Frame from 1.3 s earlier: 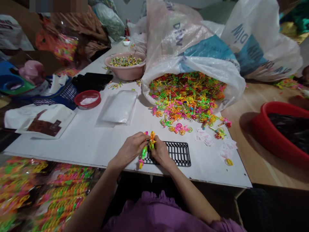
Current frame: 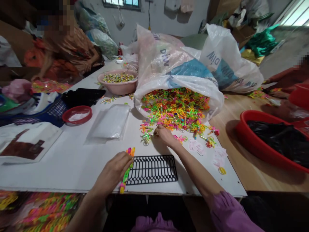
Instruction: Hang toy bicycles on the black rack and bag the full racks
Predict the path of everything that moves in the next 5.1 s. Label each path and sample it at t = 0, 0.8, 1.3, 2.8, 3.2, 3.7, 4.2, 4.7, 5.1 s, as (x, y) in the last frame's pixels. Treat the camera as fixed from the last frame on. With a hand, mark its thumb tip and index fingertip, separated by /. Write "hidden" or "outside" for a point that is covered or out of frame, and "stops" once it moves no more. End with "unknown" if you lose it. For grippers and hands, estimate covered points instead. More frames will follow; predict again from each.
black plastic rack: (151, 169) (147, 163) (148, 161) (145, 160) (145, 163) (146, 162) (146, 163) (147, 168) (150, 169)
green toy bicycle: (147, 136) (141, 152) (136, 165) (125, 170) (123, 173) hidden hidden hidden hidden
orange and pink toy bicycle: hidden hidden hidden (137, 130) (142, 142) (139, 143) (134, 152) (132, 150) (133, 156)
left hand: (133, 160)/(134, 160) (135, 154)/(133, 141) (127, 174)/(131, 169) (127, 154)/(129, 153) (129, 151)/(129, 146) (135, 150)/(131, 151) (127, 153)/(130, 151) (130, 157)/(134, 154) (130, 163)/(135, 161)
right hand: (156, 136)/(155, 135) (141, 169)/(146, 167) (135, 171)/(134, 171) (143, 133)/(145, 132) (136, 150)/(139, 150) (139, 151)/(140, 150) (134, 155)/(133, 154) (135, 159)/(134, 158) (143, 124)/(143, 125)

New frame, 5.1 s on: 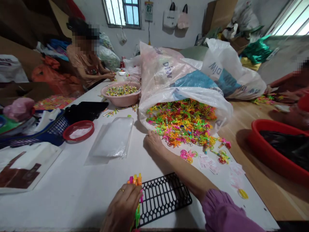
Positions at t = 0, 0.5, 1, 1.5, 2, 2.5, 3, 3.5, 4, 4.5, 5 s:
black plastic rack: (160, 198) (156, 194) (155, 182) (155, 181) (156, 178) (150, 184) (155, 182) (154, 182) (155, 181) (156, 179) (156, 194)
green toy bicycle: (154, 132) (150, 152) (145, 161) (146, 187) (139, 191) hidden hidden hidden hidden hidden hidden
pink and yellow toy bicycle: hidden hidden hidden hidden hidden hidden (169, 137) (149, 172) (139, 171) (141, 172) (142, 173)
left hand: (137, 191)/(142, 188) (138, 186)/(141, 181) (149, 167)/(141, 155) (131, 208)/(134, 196) (139, 204)/(139, 193) (137, 203)/(140, 196) (131, 207)/(132, 195) (136, 205)/(140, 196) (137, 182)/(138, 172) (142, 170)/(140, 174) (143, 189)/(146, 183)
right hand: (149, 139)/(148, 140) (154, 155)/(156, 154) (149, 170)/(149, 167) (143, 197)/(142, 196) (142, 199)/(138, 196) (157, 172)/(153, 168) (171, 143)/(171, 141) (146, 178)/(146, 176) (141, 175)/(137, 172) (140, 174)/(138, 173) (167, 150)/(162, 147)

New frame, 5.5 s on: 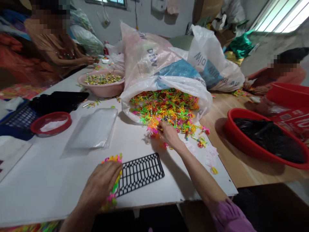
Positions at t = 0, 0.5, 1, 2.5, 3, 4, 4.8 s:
black plastic rack: (136, 175) (127, 167) (127, 162) (130, 178) (134, 173) (122, 166) (125, 165)
orange and purple toy bicycle: (154, 126) (130, 168) hidden hidden hidden hidden hidden
orange and yellow toy bicycle: hidden hidden hidden (130, 160) (123, 160) hidden hidden
pink toy bicycle with yellow wheel: hidden hidden hidden hidden (146, 132) (135, 145) (127, 167)
left hand: (120, 171)/(124, 167) (115, 179)/(119, 173) (116, 181)/(120, 176) (119, 167)/(124, 165) (122, 165)/(125, 160) (122, 155)/(121, 147) (117, 180)/(121, 173)
right hand: (158, 132)/(158, 130) (125, 174)/(125, 173) (121, 181)/(117, 179) (131, 163)/(129, 160) (125, 168)/(121, 164) (134, 157)/(138, 155) (123, 173)/(122, 171)

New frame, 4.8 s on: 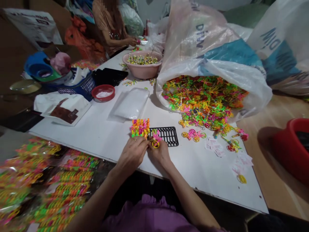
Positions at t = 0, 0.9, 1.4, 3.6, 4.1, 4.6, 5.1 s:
black plastic rack: (156, 137) (161, 149) (156, 153) (155, 150) stops
pink toy bicycle with yellow wheel: (155, 140) (153, 151) (146, 158) hidden (146, 156) stops
yellow toy bicycle with purple wheel: hidden (185, 117) (177, 123) hidden (166, 120) (171, 122) (168, 132)
left hand: (147, 146)/(149, 142) (154, 138)/(155, 135) (148, 142)/(150, 141) (158, 120)/(160, 114) (170, 122)/(170, 117) (171, 127)/(169, 114) (154, 114)/(153, 111)
right hand: (149, 144)/(149, 143) (187, 125)/(184, 122) (185, 123)/(182, 121) (148, 125)/(149, 116) (178, 121)/(177, 113) (174, 126)/(177, 127) (173, 134)/(173, 132)

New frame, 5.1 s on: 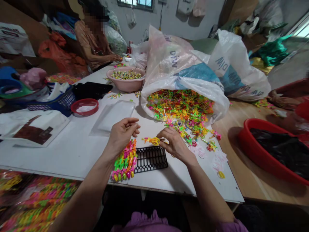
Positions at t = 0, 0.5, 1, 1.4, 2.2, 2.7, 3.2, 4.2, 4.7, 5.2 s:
yellow toy bicycle with purple wheel: (153, 140) (148, 134) (148, 146) (141, 149) (135, 144) hidden hidden hidden hidden hidden
left hand: (139, 125)/(138, 122) (151, 140)/(144, 135) (128, 149)/(132, 144) (138, 149)/(143, 144) (136, 148)/(138, 144) (136, 148)/(140, 146) (137, 149)/(141, 148) stops
right hand: (157, 142)/(158, 140) (152, 139)/(152, 138) (143, 152)/(142, 150) (141, 152)/(139, 149) (149, 141)/(153, 142) (137, 150)/(138, 150) (140, 153)/(139, 153) (140, 151)/(140, 151) (140, 158)/(138, 155) (139, 154)/(138, 153)

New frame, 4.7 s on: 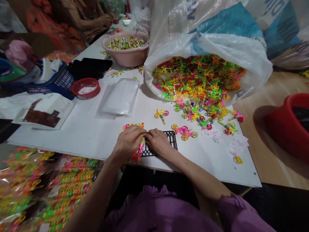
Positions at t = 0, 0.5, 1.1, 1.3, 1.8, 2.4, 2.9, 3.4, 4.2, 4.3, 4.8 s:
black plastic rack: (151, 144) (151, 143) (151, 143) (152, 143) (152, 144) (153, 145) (151, 147) (150, 142) (148, 135) (148, 135) (150, 137)
yellow toy bicycle with pink wheel: (161, 114) (161, 114) (161, 114) (161, 114) (158, 114) (148, 131) (146, 130) (144, 126) (141, 125) (141, 125) (144, 126)
pink and orange toy bicycle: hidden hidden hidden hidden hidden hidden hidden (176, 103) (149, 140) (149, 142) hidden
left hand: (144, 133)/(147, 133) (144, 132)/(147, 133) (143, 133)/(147, 132) (143, 133)/(147, 133) (145, 133)/(148, 131) (150, 138)/(149, 131) (148, 137)/(150, 134) (147, 131)/(148, 130) (146, 147)/(148, 141) (148, 147)/(147, 140) (149, 148)/(151, 145)
right hand: (147, 140)/(145, 137) (146, 136)/(145, 135) (146, 136)/(146, 136) (148, 124)/(146, 127) (162, 120)/(164, 118) (147, 137)/(146, 136) (148, 137)/(148, 135) (184, 102)/(182, 103) (149, 143)/(148, 144) (150, 146)/(147, 145) (148, 148)/(147, 148)

